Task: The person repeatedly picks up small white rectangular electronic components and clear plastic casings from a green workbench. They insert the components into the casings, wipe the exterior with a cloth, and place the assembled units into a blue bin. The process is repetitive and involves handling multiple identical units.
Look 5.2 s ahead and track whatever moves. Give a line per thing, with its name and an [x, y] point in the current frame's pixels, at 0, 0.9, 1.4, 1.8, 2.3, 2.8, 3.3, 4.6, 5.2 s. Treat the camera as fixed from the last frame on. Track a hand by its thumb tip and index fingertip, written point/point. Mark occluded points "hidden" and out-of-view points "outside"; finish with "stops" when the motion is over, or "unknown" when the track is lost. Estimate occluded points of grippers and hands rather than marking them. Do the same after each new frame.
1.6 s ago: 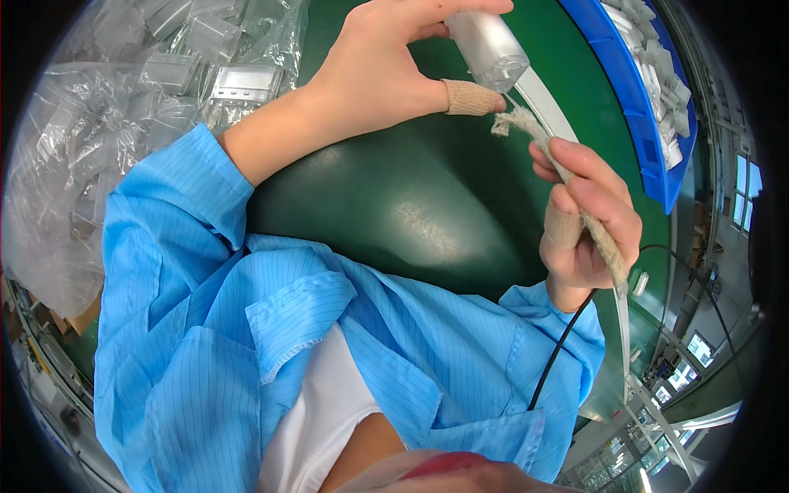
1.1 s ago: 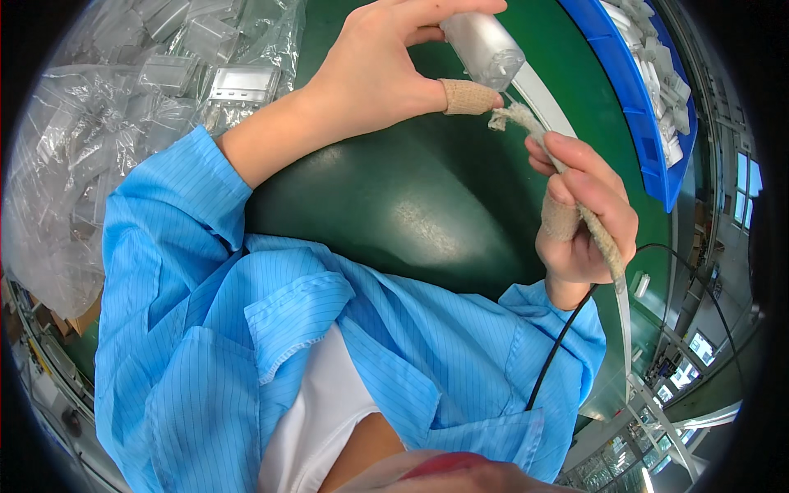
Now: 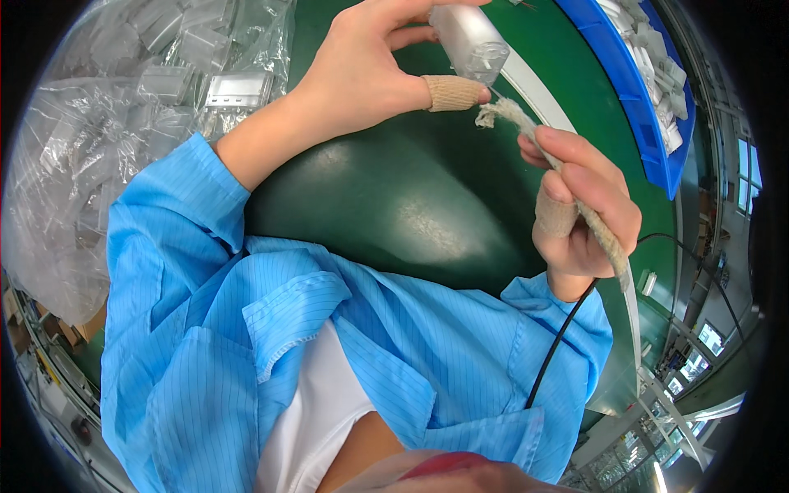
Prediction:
cloth-wrapped pointed tool: [562, 175] [508, 198] [398, 259] stops
white charger in clear casing: [470, 41] [472, 40] [465, 60] [461, 68] [475, 75] [471, 73] [473, 80] [478, 83] [471, 84]
left hand: [472, 102]/[486, 1] [466, 107]/outside [464, 103]/[494, 26] [467, 89]/[473, 60] [480, 98]/[488, 75] [472, 99]/[479, 68] [476, 103]/[485, 71] [476, 105]/[486, 69] [471, 105]/[481, 74]
right hand: [541, 184]/[571, 157] [500, 203]/[502, 182] [507, 73]/[514, 35] [504, 76]/[503, 50] [535, 72]/[520, 61] [540, 69]/[535, 50] [516, 79]/[512, 54] [508, 91]/[518, 56] [512, 92]/[517, 60]

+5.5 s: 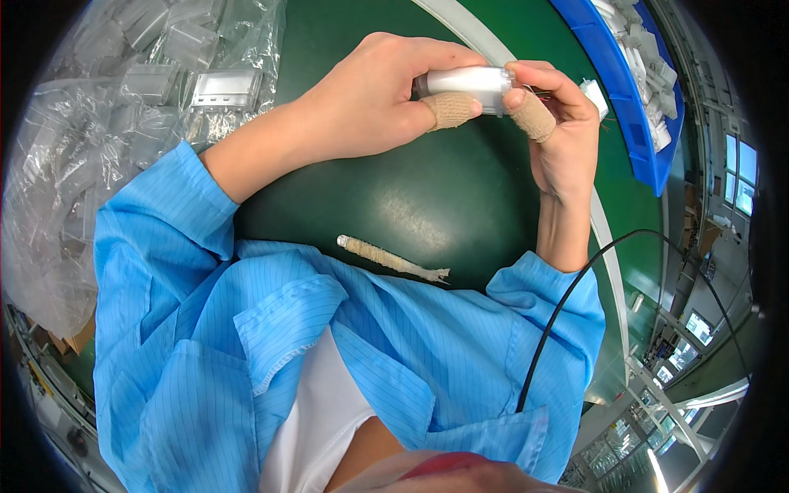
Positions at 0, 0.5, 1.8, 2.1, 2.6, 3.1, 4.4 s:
white charger in clear casing: [466, 90] [499, 43] [504, 76] [512, 89] [507, 118] [506, 114] [475, 119]
left hand: [467, 109]/[480, 75] [469, 75]/[477, 35] [470, 131]/[500, 52] [448, 126]/[507, 42] [432, 139]/[498, 51] [457, 156]/[495, 52] [461, 158]/[488, 78]
right hand: [502, 97]/[510, 65] [507, 77]/[516, 31] [514, 135]/[498, 40] [447, 151]/[519, 37] [437, 143]/[506, 56] [438, 174]/[494, 46] [457, 153]/[492, 70]

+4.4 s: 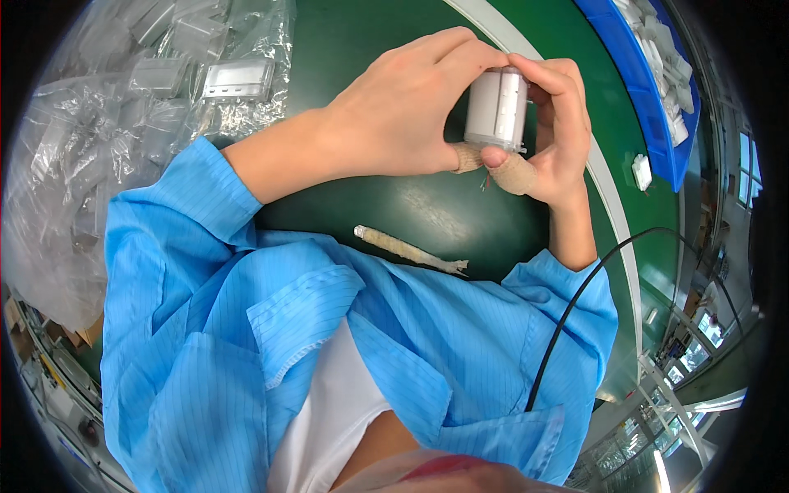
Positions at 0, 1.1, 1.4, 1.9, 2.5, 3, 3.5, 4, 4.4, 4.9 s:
white charger in clear casing: [497, 108] [492, 98] [497, 79] [488, 48] [610, 106] stops
white charger with wires: [641, 171] [641, 171] [641, 171] [641, 171] [645, 194] [641, 145] outside [515, 21] [525, 30] [501, 35]
left hand: [481, 148]/[507, 67] [466, 132]/[498, 46] [484, 128]/[495, 44] [483, 104]/[483, 15] [462, 105]/[482, 68] [499, 112]/[516, 77] [471, 26]/outside [482, 24]/[491, 4] [380, 12]/outside outside
right hand: [477, 143]/[512, 58] [489, 133]/[503, 54] [502, 103]/[500, 40] [470, 68]/[485, 8] [652, 190]/[639, 214] [659, 133]/[647, 124] outside [501, 23]/[504, 4] [528, 14]/[514, 12] [499, 18]/[490, 14]

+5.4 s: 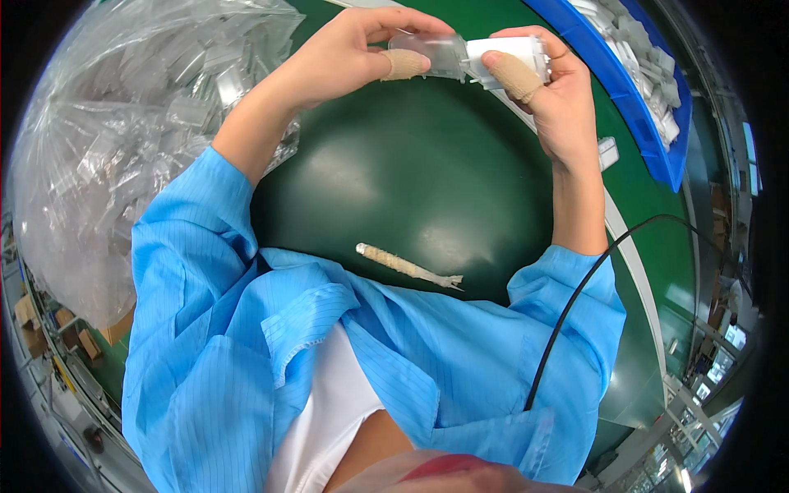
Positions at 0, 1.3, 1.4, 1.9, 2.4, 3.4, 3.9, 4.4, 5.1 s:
cloth-wrapped pointed tool: [407, 267] [407, 267] [407, 267] [407, 267] [407, 267] [407, 267] [407, 267] [385, 264] [489, 110]
white charger with wires: [505, 62] [477, 65] [477, 66] [463, 64] [464, 59] [459, 51] [443, 60] [410, 36] [405, 41]
clear plastic casing: [430, 55] [441, 77] [442, 76] [439, 72] [464, 67] [471, 57] [461, 64] [436, 37] [431, 45]
left hand: [419, 71]/[443, 39] [438, 76]/[458, 56] [440, 77]/[461, 57] [444, 77]/[465, 50] [438, 92]/[463, 46] [441, 103]/[456, 31] [460, 109]/[475, 23] [449, 75]/[451, 16] [445, 89]/[449, 12]
right hand: [485, 58]/[489, 43] [477, 52]/[489, 42] [474, 53]/[489, 43] [474, 50]/[472, 47] [467, 82]/[465, 56] [515, 47]/[490, 35] [486, 54]/[458, 52] [403, 264]/[412, 253] [522, 144]/[534, 110]

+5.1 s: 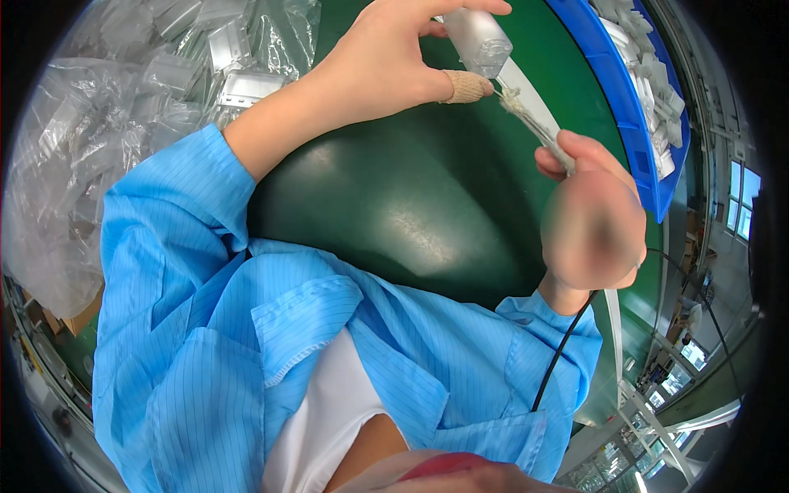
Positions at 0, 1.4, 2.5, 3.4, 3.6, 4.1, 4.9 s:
cloth-wrapped pointed tool: [551, 144] [626, 189] [433, 239] stops
white charger with wires: [476, 38] [489, 33] [484, 100] [476, 109] [481, 109] [504, 105] [497, 132]
clear plastic casing: [478, 42] [488, 41] [481, 101] [473, 110] [477, 110] [503, 102] [498, 130]
left hand: [481, 92]/[508, 13] [490, 99]/outside [487, 116]/[504, 86] [479, 125]/[499, 90] [477, 126]/[499, 84] [490, 131]/[525, 67] [466, 162]/[512, 88]
right hand: [567, 182]/[590, 154] [625, 173]/[614, 163] [513, 112]/[520, 84] [500, 123]/[509, 92] [527, 119]/[519, 83] [549, 104]/[488, 70] [448, 158]/[511, 87]

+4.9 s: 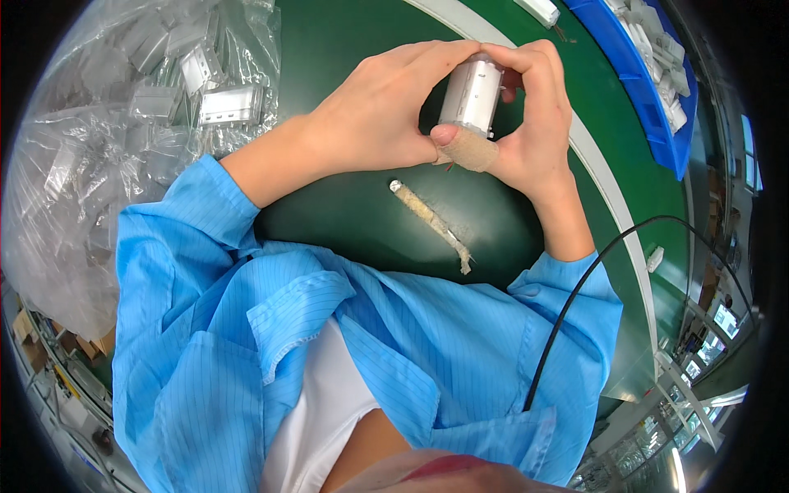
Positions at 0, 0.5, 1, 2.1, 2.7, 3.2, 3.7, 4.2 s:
white charger with wires: [471, 96] [469, 104] [464, 99] [458, 83] [528, 12] stops
clear plastic casing: [471, 94] [469, 102] [464, 97] [458, 81] [528, 12] stops
white charger with wires: [539, 10] [539, 10] [539, 10] [539, 10] [579, 58] [593, 79] [470, 28] [488, 60]
clear plastic casing: hidden hidden hidden hidden hidden hidden [254, 14] [441, 23]
left hand: [453, 135]/[483, 48] [459, 160]/[482, 61] [460, 149]/[476, 56] [456, 129]/[470, 45] [456, 92]/[455, 14] [283, 72]/[312, 32] [257, 44]/outside [448, 52]/[446, 13]
right hand: [430, 134]/[482, 47] [435, 163]/[481, 54] [448, 148]/[479, 45] [463, 120]/[468, 41] [534, 28]/outside [593, 88]/[606, 85] [490, 29]/outside [486, 45]/[487, 30]

